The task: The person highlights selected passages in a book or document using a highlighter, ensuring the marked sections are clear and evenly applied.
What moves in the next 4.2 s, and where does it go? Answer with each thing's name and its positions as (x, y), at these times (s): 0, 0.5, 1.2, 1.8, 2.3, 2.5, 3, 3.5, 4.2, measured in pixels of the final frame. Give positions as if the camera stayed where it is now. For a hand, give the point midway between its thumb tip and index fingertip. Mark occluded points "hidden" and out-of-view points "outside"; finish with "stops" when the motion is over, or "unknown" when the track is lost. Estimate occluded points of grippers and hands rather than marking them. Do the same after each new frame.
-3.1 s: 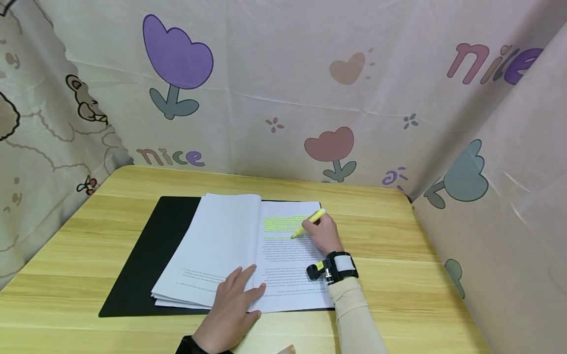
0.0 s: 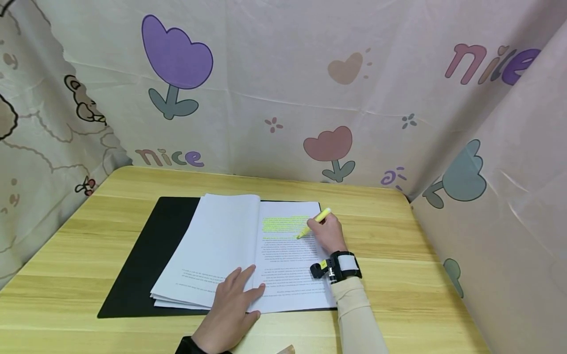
yellow highlighter: (314, 223) (316, 223) (319, 223) (320, 222) (322, 223) (322, 223) (324, 223) stops
right hand: (307, 224) (308, 223) (311, 223) (313, 223) (315, 223) (315, 223) (317, 223) stops

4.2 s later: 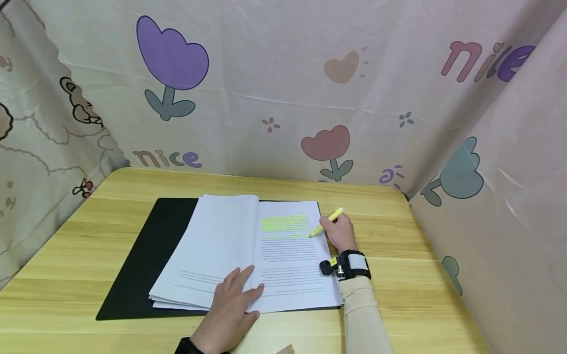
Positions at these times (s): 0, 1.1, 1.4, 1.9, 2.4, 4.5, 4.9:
yellow highlighter: (326, 222) (317, 223) (288, 225) (282, 228) (281, 227) (284, 226) (286, 227)
right hand: (319, 223) (310, 223) (282, 227) (273, 229) (272, 230) (278, 230) (279, 229)

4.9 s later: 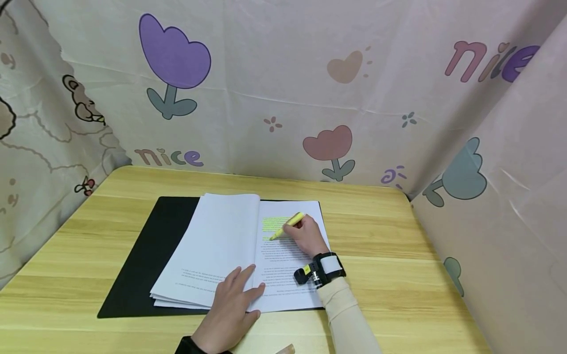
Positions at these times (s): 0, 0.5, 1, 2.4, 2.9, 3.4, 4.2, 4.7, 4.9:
yellow highlighter: (287, 226) (290, 225) (291, 225) (295, 225) (297, 225) (298, 225) (301, 224) stops
right hand: (280, 229) (283, 228) (285, 228) (290, 228) (291, 227) (292, 227) (294, 227) stops

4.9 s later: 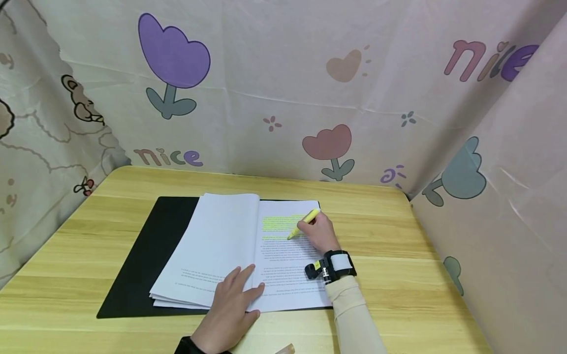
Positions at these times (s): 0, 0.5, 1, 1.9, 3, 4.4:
yellow highlighter: (303, 224) (305, 223) (306, 223) (309, 223) (310, 223) (314, 223)

